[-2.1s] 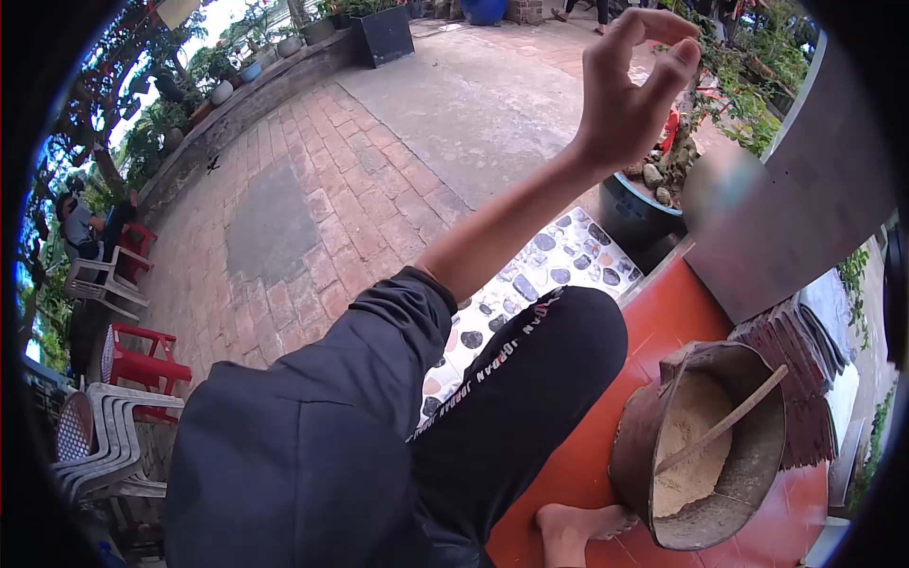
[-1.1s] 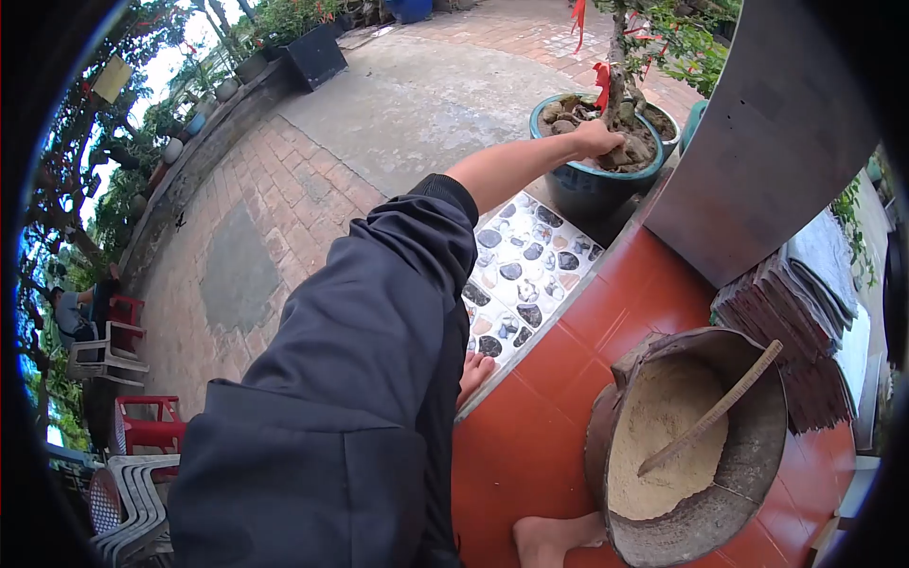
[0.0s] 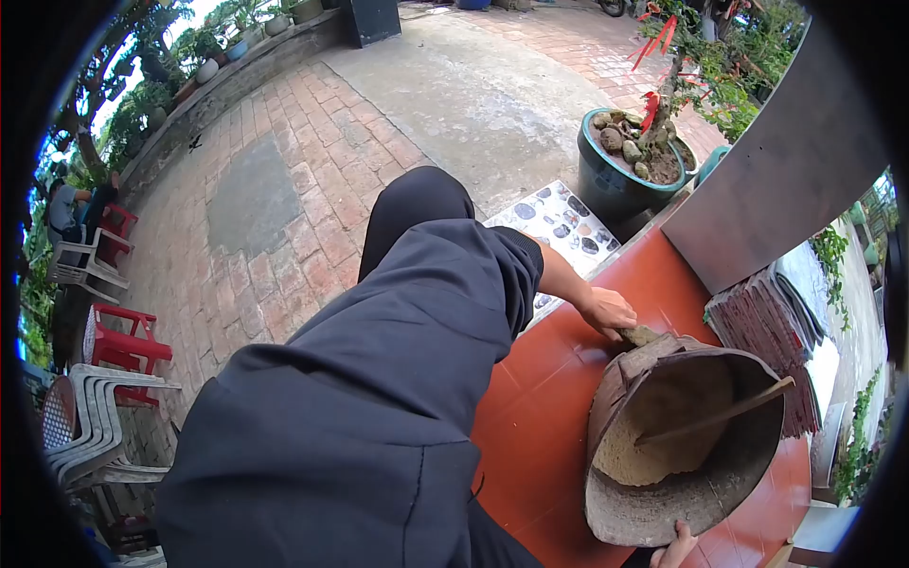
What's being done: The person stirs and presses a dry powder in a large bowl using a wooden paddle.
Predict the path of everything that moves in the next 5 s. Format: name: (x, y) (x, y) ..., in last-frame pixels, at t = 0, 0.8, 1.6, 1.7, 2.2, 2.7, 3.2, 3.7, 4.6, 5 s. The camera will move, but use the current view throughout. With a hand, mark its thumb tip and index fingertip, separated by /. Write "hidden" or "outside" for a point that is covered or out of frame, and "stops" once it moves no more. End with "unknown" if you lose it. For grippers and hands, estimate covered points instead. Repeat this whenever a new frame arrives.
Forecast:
large weathered bowl of powder: (685, 440) (649, 418) (614, 435) (607, 434) (581, 432) (586, 431) (576, 438) stops
wooden paddle: (717, 416) (678, 390) (662, 400) (656, 402) (628, 398) (631, 396) (630, 440) (630, 440) (630, 440) (627, 412)
left hand: (616, 342)/(623, 326) (625, 316)/(622, 311) (581, 349)/(575, 345) (563, 351)/(558, 347) (529, 349)/(524, 344) (557, 336)/(551, 335) (381, 85)/(450, 61) unknown
right hand: (677, 514)/(690, 504) (684, 513)/(672, 499) (697, 516)/(683, 498) (694, 514)/(681, 497) (690, 512)/(679, 494) (684, 514)/(677, 495) outside/(653, 549) (635, 544)/(641, 528) outside (630, 410)/(659, 420)

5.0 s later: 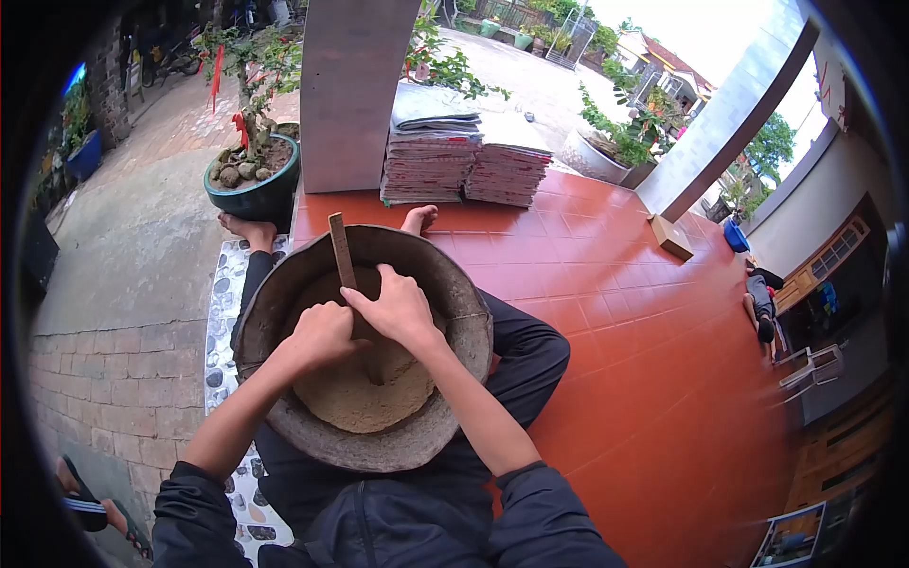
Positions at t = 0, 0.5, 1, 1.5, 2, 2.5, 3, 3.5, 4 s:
wooden paddle: (354, 295) (362, 310) (419, 341) (447, 377) (412, 365) (385, 314) (361, 350) (401, 402) (432, 351)
left hand: (364, 347)/(341, 332) (380, 329)/(375, 311) (428, 335)/(424, 336) (444, 380)/(435, 372) (409, 364)/(402, 357) (390, 305)/(377, 302) (352, 361)/(344, 355) (408, 412)/(395, 405) (446, 346)/(433, 342)
right hand: (348, 292)/(384, 276) (326, 282)/(347, 306) (413, 309)/(418, 341) (497, 367)/(481, 402) (441, 359)/(443, 390) (427, 310)/(404, 343) (397, 297)/(405, 344) (431, 352)/(437, 399) (448, 356)/(442, 381)

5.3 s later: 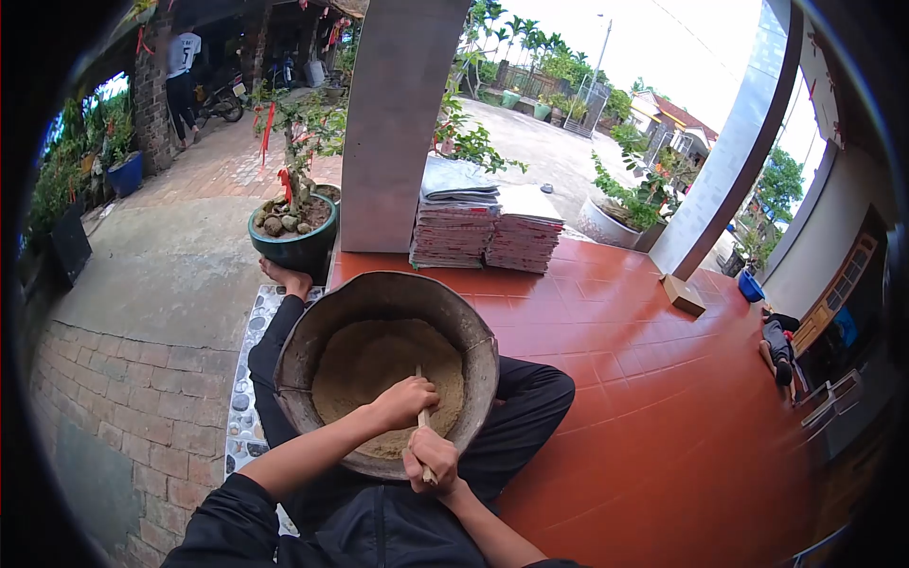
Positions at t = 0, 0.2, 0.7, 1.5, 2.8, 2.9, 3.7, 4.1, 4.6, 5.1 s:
wooden paddle: (423, 419) (423, 419) (428, 372) (444, 360) (409, 393) (409, 393) (435, 414) (399, 404) (394, 357) (420, 413)
left hand: (432, 413)/(428, 411) (431, 416)/(427, 410) (432, 368)/(430, 357) (455, 362)/(448, 350) (425, 389)/(430, 382) (427, 395)/(433, 386) (430, 422)/(419, 413) (389, 400)/(389, 388) (390, 347)/(389, 338) (399, 420)/(395, 410)
right hand: (405, 452)/(417, 459) (404, 452)/(416, 459) (420, 386)/(425, 394) (451, 368)/(448, 387) (374, 401)/(384, 411) (374, 402)/(384, 413) (459, 390)/(460, 420) (416, 422)/(414, 428) (385, 375)/(387, 374) (463, 396)/(456, 429)

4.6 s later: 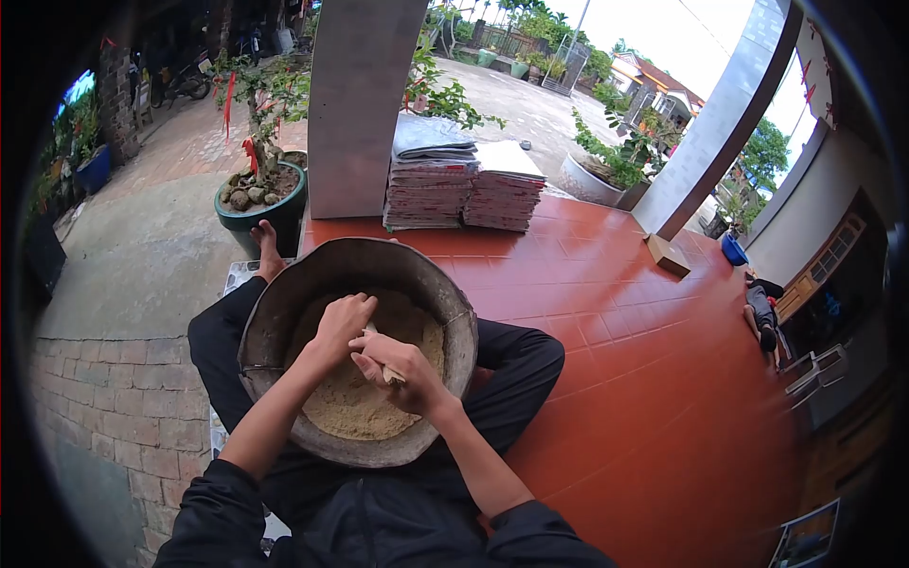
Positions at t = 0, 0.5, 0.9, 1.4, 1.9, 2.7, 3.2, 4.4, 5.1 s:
wooden paddle: (369, 334) (402, 394) (384, 336) (379, 371) (395, 398) (404, 396) (424, 413) (455, 404) (463, 381)
left hand: (366, 321)/(364, 311) (380, 400)/(375, 389) (381, 331)/(374, 319) (361, 368)/(359, 362) (389, 401)/(381, 393) (399, 404)/(389, 398) (428, 417)/(419, 416) (460, 403)/(457, 398) (461, 382)/(454, 380)
right hand: (359, 359)/(361, 357) (447, 376)/(441, 413) (393, 349)/(385, 361) (414, 361)/(411, 397) (421, 374)/(420, 417) (425, 351)/(436, 391) (434, 377)/(435, 416) (463, 392)/(468, 422) (469, 372)/(473, 401)

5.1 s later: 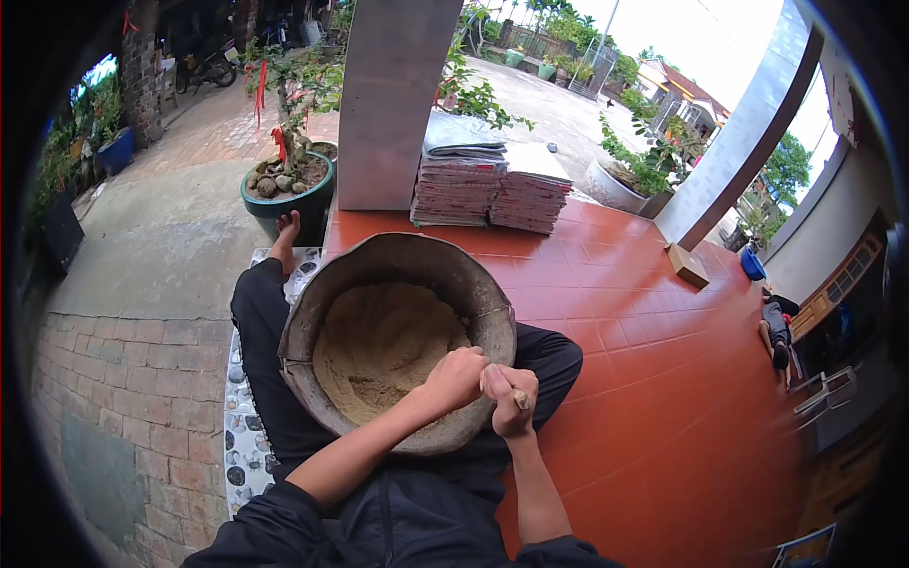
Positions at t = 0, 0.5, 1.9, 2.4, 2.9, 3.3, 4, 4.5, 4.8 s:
wooden paddle: (487, 376) (462, 416) (473, 395) (421, 377) (432, 336) (438, 361) (458, 363) (424, 359) (415, 350)
left hand: (484, 377)/(477, 375) (452, 418)/(446, 414) (470, 393)/(467, 382) (415, 380)/(415, 367) (454, 342)/(433, 337) (457, 363)/(446, 361) (458, 384)/(441, 380) (406, 366)/(406, 356) (430, 351)/(420, 342)
right hand: (496, 367)/(497, 396) (484, 397)/(487, 429) (485, 383)/(480, 409) (444, 384)/(439, 408) (429, 342)/(435, 367) (423, 330)/(429, 359) (492, 304)/(494, 350) (474, 356)/(466, 390) (383, 369)/(403, 391)

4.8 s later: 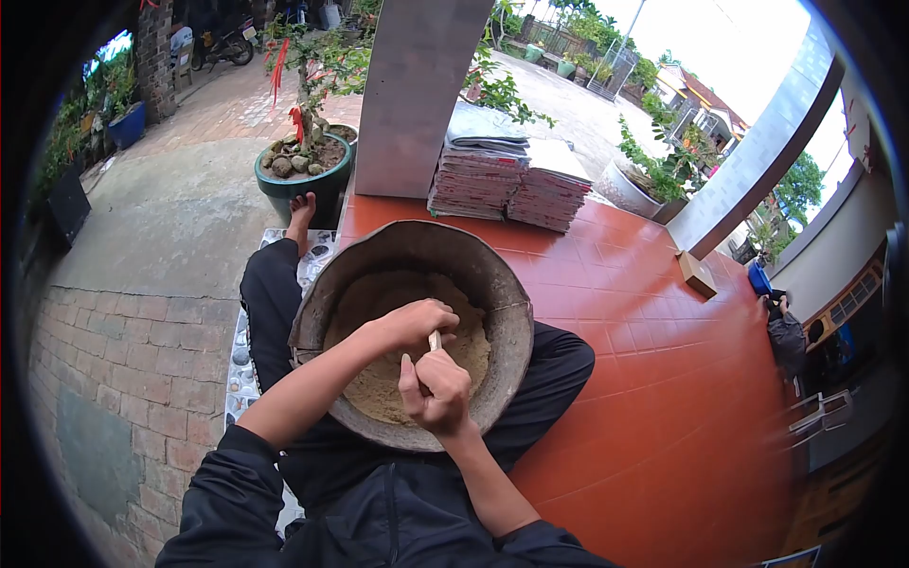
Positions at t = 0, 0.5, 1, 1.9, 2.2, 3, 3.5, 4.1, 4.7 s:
wooden paddle: (435, 342) (447, 346) (455, 360) (469, 387) (467, 395) (436, 337) (444, 355) (472, 360) (471, 379)
left hand: (448, 344)/(438, 334) (471, 349)/(457, 341) (486, 380)/(480, 376) (446, 409)/(438, 407) (434, 409)/(426, 411) (426, 330)/(436, 315) (461, 379)/(459, 364) (462, 385)/(457, 374) (439, 397)/(434, 384)
right hand: (405, 362)/(424, 385) (409, 348)/(422, 375) (454, 316)/(459, 357) (523, 337)/(524, 381) (533, 358)/(527, 395) (436, 360)/(445, 388) (411, 334)/(430, 364) (507, 281)/(511, 326) (546, 335)/(535, 374)

